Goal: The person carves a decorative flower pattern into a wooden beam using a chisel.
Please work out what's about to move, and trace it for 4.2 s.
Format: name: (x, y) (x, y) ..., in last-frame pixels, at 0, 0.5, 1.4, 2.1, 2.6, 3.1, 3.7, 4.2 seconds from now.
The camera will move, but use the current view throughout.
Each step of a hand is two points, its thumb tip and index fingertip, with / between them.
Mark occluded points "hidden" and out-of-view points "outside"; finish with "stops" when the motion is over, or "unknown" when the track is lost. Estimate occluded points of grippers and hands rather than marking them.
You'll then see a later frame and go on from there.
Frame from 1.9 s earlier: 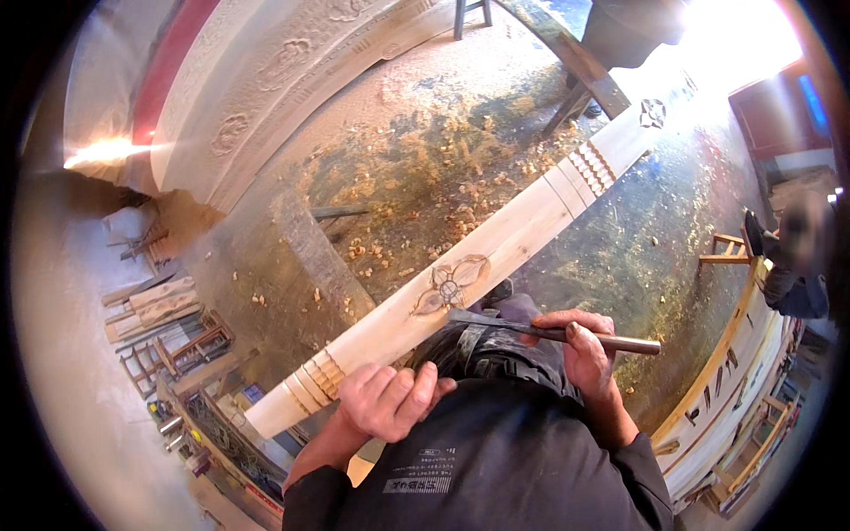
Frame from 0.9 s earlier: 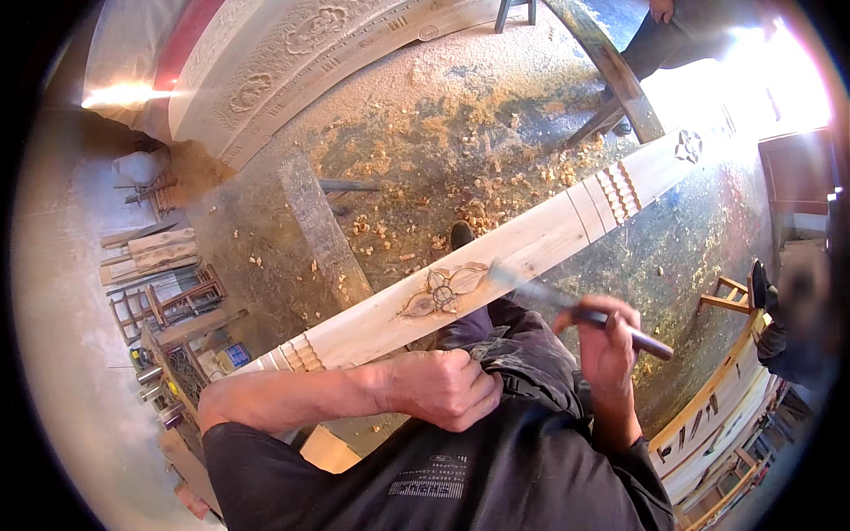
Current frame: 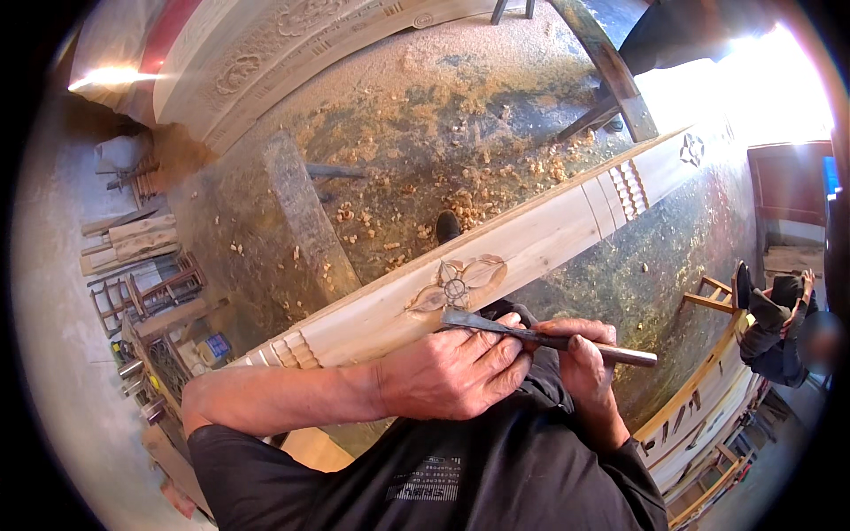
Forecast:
long flat chisel with dark handle: (550, 340) (554, 353) (548, 361) (545, 378) (541, 377) (539, 360) (539, 378) (533, 380)
left hand: (496, 374)/(523, 352) (492, 364)/(529, 316) (496, 360)/(512, 318) (477, 364)/(503, 341) (468, 359)/(504, 333) (473, 351)/(503, 326) (474, 360)/(499, 338) (473, 355)/(498, 334)
right hand: (567, 343)/(539, 325) (558, 378)/(549, 345) (543, 393)/(531, 362) (552, 400)/(533, 367) (555, 399)/(531, 359) (548, 370)/(523, 344) (547, 395)/(525, 361) (541, 390)/(519, 355)

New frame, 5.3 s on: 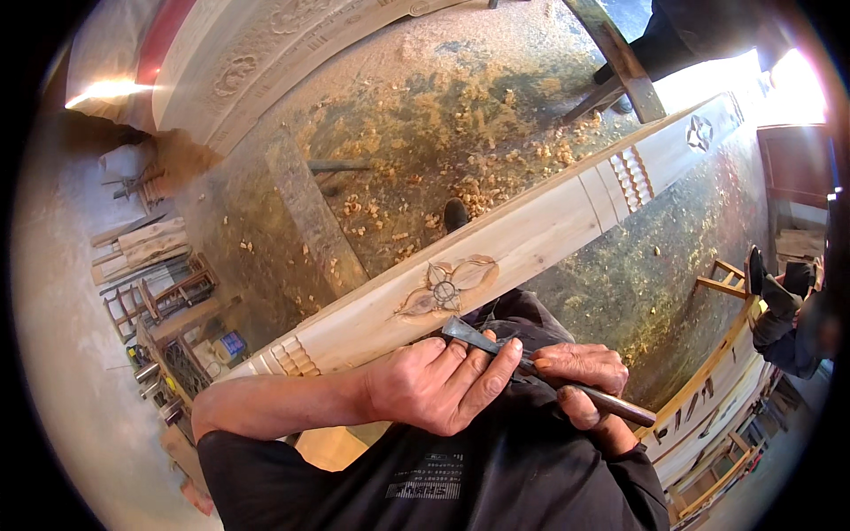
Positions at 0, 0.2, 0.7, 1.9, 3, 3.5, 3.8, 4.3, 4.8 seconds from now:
long flat chisel with dark handle: (547, 376) (551, 369) (549, 358) (547, 364) (526, 386) (534, 393) (531, 391) (555, 377) (558, 366)
left hand: (482, 363)/(511, 341) (487, 365)/(518, 336) (493, 364)/(521, 328) (494, 370)/(521, 334) (477, 372)/(493, 345) (483, 385)/(506, 360) (491, 422)/(527, 417) (543, 385)/(592, 357) (552, 379)/(599, 346)
right hand: (558, 393)/(537, 364) (560, 387)/(539, 358) (561, 376)/(535, 350) (562, 384)/(539, 355) (525, 399)/(513, 372) (575, 435)/(538, 393) (564, 421)/(544, 393) (603, 414)/(569, 378) (611, 397)/(578, 365)

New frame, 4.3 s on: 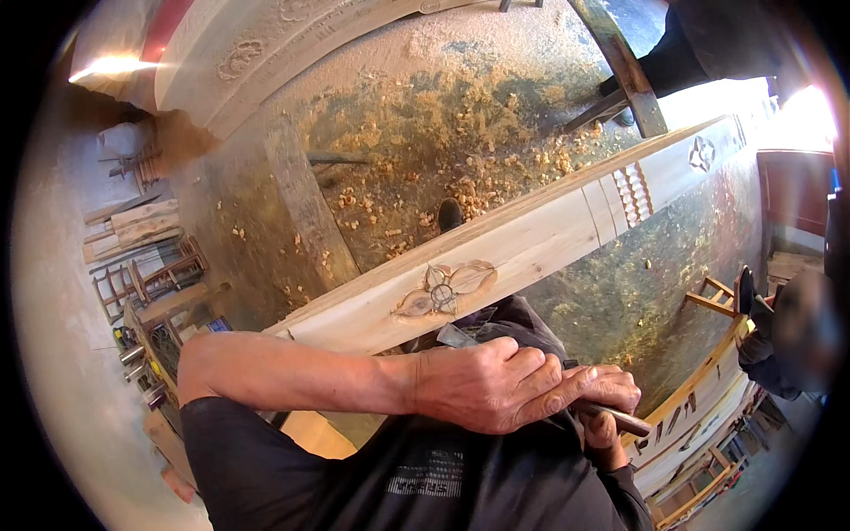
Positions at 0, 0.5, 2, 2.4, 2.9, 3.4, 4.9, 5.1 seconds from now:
long flat chisel with dark handle: (545, 384) (549, 373) (543, 365) (539, 371) (535, 365) (532, 378) (509, 396) (503, 402)
left hand: (532, 391)/(583, 365) (542, 385)/(590, 356) (546, 387)/(581, 346) (544, 390)/(573, 349) (541, 384)/(564, 345) (540, 397)/(568, 359) (530, 459)/(567, 391) (514, 466)/(556, 407)
right hand: (591, 422)/(559, 385) (599, 406)/(568, 373) (588, 393)/(561, 367) (580, 396)/(553, 371) (570, 392)/(547, 364) (563, 404)/(541, 380) (509, 421)/(510, 409) (507, 431)/(508, 421)

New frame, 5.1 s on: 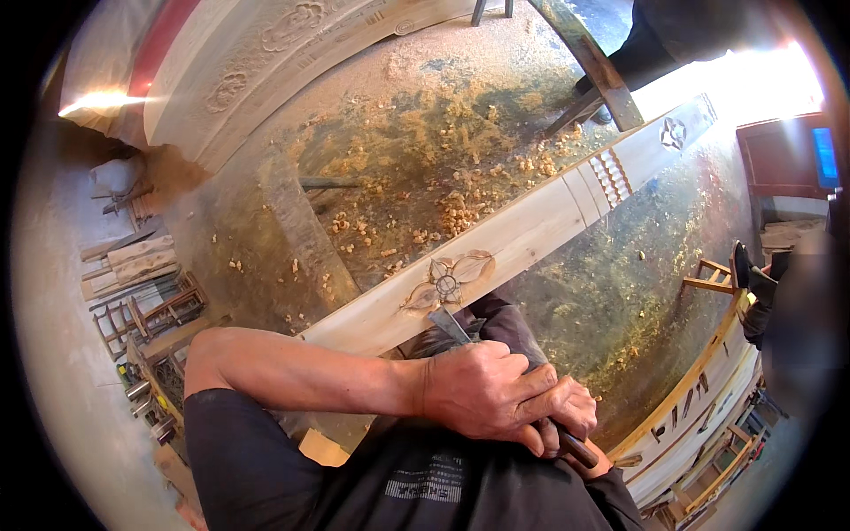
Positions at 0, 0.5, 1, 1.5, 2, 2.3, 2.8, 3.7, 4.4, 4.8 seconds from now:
long flat chisel with dark handle: (515, 390) (509, 400) (502, 404) (495, 399) (485, 399) (491, 406) (513, 393) (517, 383) stops
left hand: (535, 449)/(566, 385) (518, 464)/(561, 407) (515, 472)/(562, 408) (524, 452)/(557, 393) (525, 452)/(553, 393) (512, 477)/(556, 430) (515, 463)/(565, 404) (539, 450)/(572, 379) (526, 462)/(578, 402) (526, 459)/(579, 392)
right hand: (522, 420)/(522, 410) (515, 424)/(516, 416) (515, 422)/(515, 418) (508, 426)/(508, 425) (509, 423)/(508, 427) (512, 423)/(511, 428) (537, 392)/(532, 397) (521, 400)/(520, 396) (529, 415)/(526, 401) (538, 410)/(531, 398)

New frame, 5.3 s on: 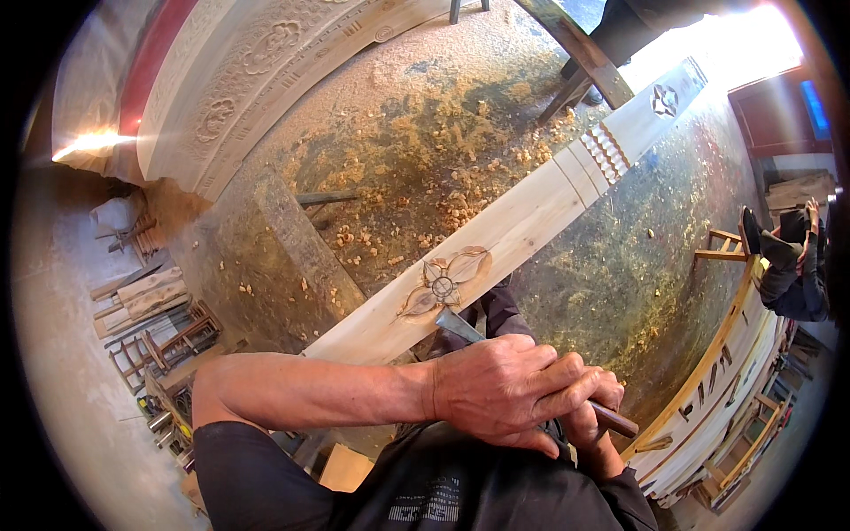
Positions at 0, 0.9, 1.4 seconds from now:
right hand: (555, 399)/(553, 393) (545, 402)/(546, 396) (573, 385)/(554, 379)

